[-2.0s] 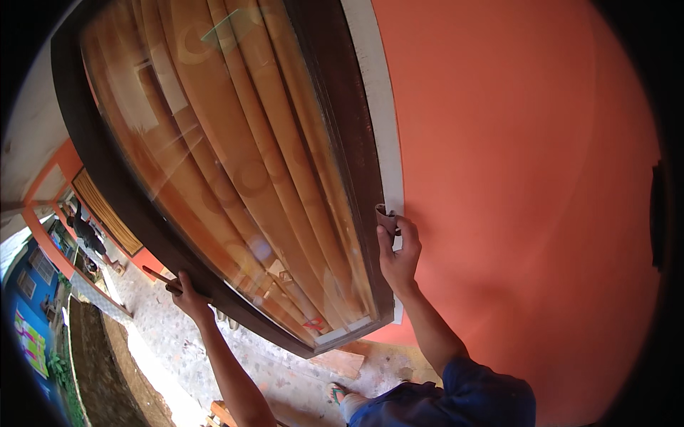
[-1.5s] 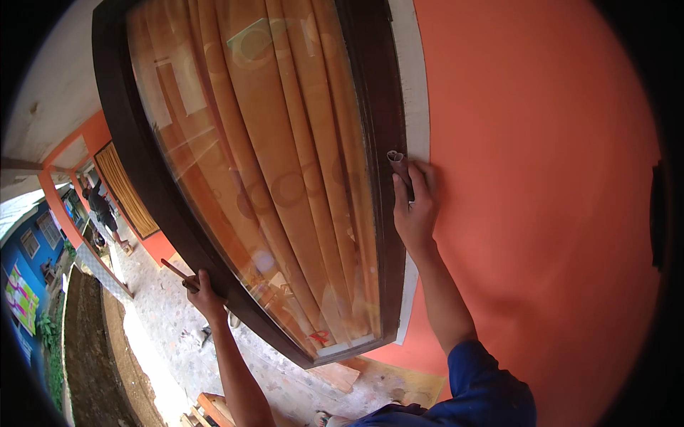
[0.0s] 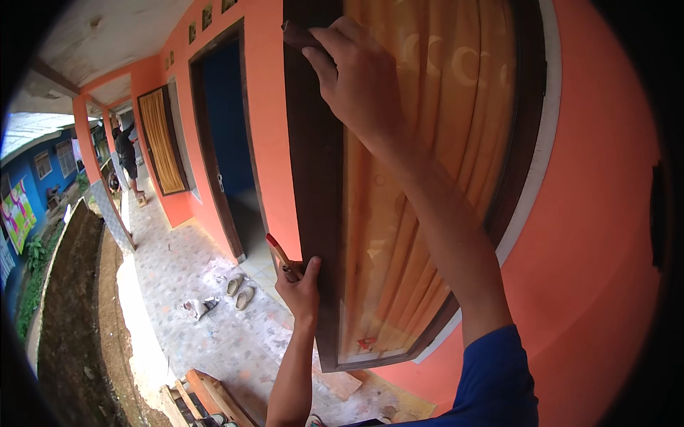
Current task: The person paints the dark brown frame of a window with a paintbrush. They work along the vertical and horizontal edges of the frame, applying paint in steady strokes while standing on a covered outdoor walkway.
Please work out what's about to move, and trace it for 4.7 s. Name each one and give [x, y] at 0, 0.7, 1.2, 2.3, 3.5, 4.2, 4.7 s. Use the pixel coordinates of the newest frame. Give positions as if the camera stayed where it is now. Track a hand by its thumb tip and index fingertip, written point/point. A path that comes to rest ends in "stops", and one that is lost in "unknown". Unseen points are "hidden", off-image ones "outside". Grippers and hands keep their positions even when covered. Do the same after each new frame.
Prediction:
brown-framed glass window sash: [406, 171] [414, 170] [413, 171] [411, 177] [409, 157] [404, 161] [408, 155]
wooden paintbrush with red tip: [284, 260] [291, 257] [290, 255] [290, 241] [262, 173] [269, 165] [277, 156]
folded reddish-brown sandpaper: [301, 37] [313, 24] [309, 21] [307, 199] [526, 153] [517, 146] [524, 144]
folded dark brown sandpaper: [292, 272] [296, 269] [297, 267] [296, 253] [263, 188] [267, 173] [273, 164]
left hand: [313, 258]/[301, 271] [315, 255]/[305, 267] [318, 252]/[306, 267] [316, 240]/[307, 257] [288, 168]/[278, 195] [288, 154]/[285, 172] [292, 149]/[290, 166]
right hand: [310, 63]/[310, 47] [318, 43]/[324, 37] [308, 47]/[312, 30] [312, 206]/[315, 201] [521, 156]/[529, 147] [504, 164]/[526, 141] [504, 160]/[536, 138]

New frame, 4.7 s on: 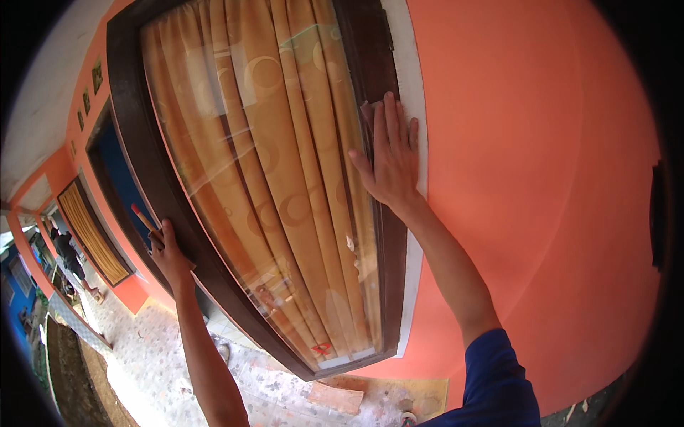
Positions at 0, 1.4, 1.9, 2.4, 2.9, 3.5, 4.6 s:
folded reddish-brown sandpaper: [370, 117] [358, 14] [392, 125] [391, 100] [395, 95] [394, 92] [401, 112]
right hand: [351, 146]/[384, 104] [335, 45]/[377, 3] [370, 155]/[406, 114] [370, 125]/[402, 90] [378, 115]/[400, 85] [378, 107]/[399, 76] [401, 122]/[399, 99]

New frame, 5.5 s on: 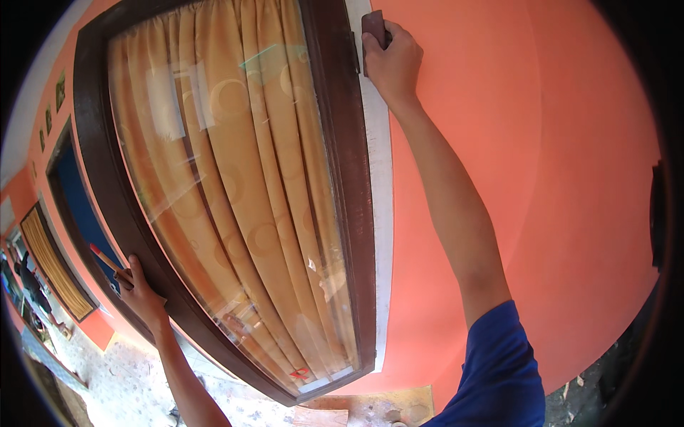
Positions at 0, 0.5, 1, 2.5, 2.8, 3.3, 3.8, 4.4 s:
brown-framed glass window sash: [233, 203] [228, 208] [231, 206] [235, 171] [230, 176] stops
folded reddish-brown sandpaper: [374, 32] [361, 16] [351, 24] outside [354, 11] outside outside outside
right hand: [361, 38]/[374, 32] [353, 13]/[365, 10] [351, 25]/[360, 28] outside [354, 3]/outside outside outside outside

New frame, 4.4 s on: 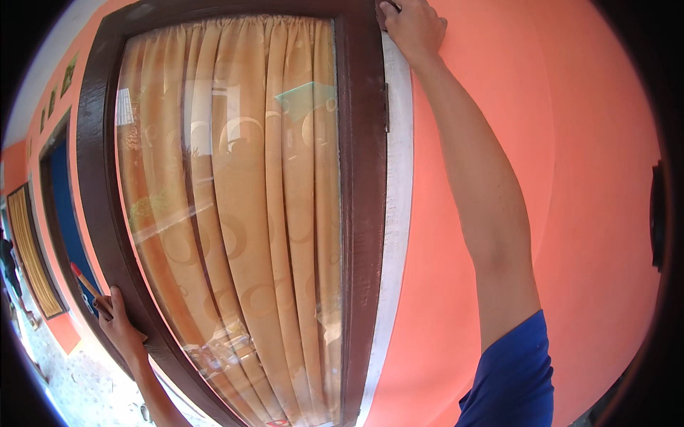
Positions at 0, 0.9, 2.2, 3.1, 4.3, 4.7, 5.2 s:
folded reddish-brown sandpaper: [384, 12] [401, 19] [390, 2] [386, 67] [386, 48] [383, 21] [394, 66]
right hand: [387, 5]/outside [399, 25]/[404, 14] [389, 3]/[390, 2] [386, 64]/[391, 65] [385, 52]/[391, 45] [383, 7]/[387, 9] [393, 60]/[397, 59]

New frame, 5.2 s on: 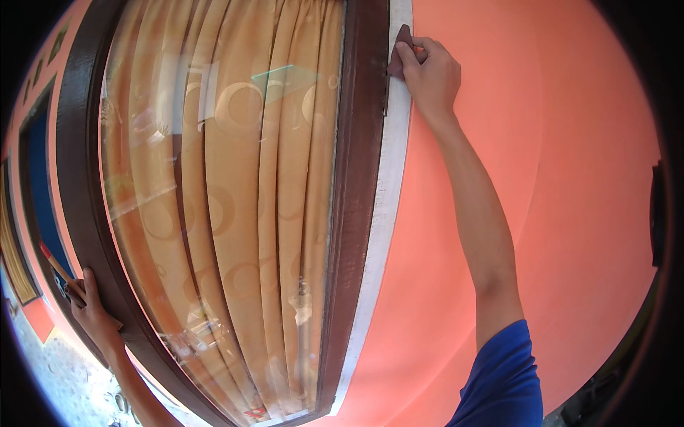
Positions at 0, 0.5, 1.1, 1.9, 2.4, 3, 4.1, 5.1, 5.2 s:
brown-framed glass window sash: [216, 203] [217, 202] [216, 196] [215, 194] [216, 204] [219, 242] stops
wooden paintbrush with red tip: [73, 284] [73, 284] [73, 280] [71, 285] [78, 280] [210, 351] [387, 310] [378, 257] [375, 224]
folded reddish-brown sandpaper: [402, 52] outside outside [378, 14] [374, 28] [309, 336] [263, 393] [96, 287] [94, 290]
folded dark brown sandpaper: [76, 294] [78, 294] [79, 293] [79, 296] [82, 289] [219, 358] [243, 380] hidden hidden
left hand: [84, 271]/[90, 288] [86, 272]/[91, 289] [85, 269]/[89, 285] [85, 271]/[91, 293] [89, 265]/[94, 289] [233, 358]/[236, 349] [254, 369]/[268, 380] [114, 276]/[111, 272] [113, 276]/[110, 272]
right hand: [403, 46]/[406, 46] outside outside [379, 19]/[384, 10] [380, 43]/[380, 29] [313, 338]/[320, 312] [392, 313]/[392, 300] [389, 275]/[383, 270] [389, 231]/[383, 225]

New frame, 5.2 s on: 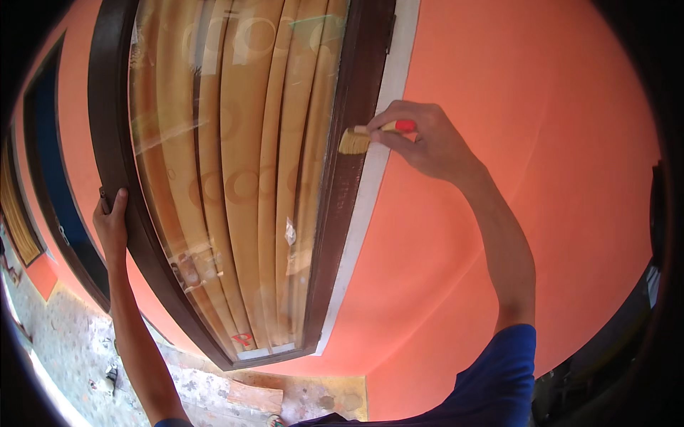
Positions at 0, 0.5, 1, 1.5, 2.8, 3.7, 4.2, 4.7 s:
brown-framed glass window sash: [230, 157] [246, 156] [239, 157] [233, 158] [233, 137] [238, 141] [232, 140] [233, 134]
wooden paintbrush with red tip: [374, 132] [343, 246] [387, 147] [423, 89] outside [398, 5] outside outside
right hand: [387, 140]/[382, 135] [358, 242]/[356, 238] [390, 164]/[388, 158] [422, 101]/[420, 98] outside [399, 17]/[398, 14] outside outside

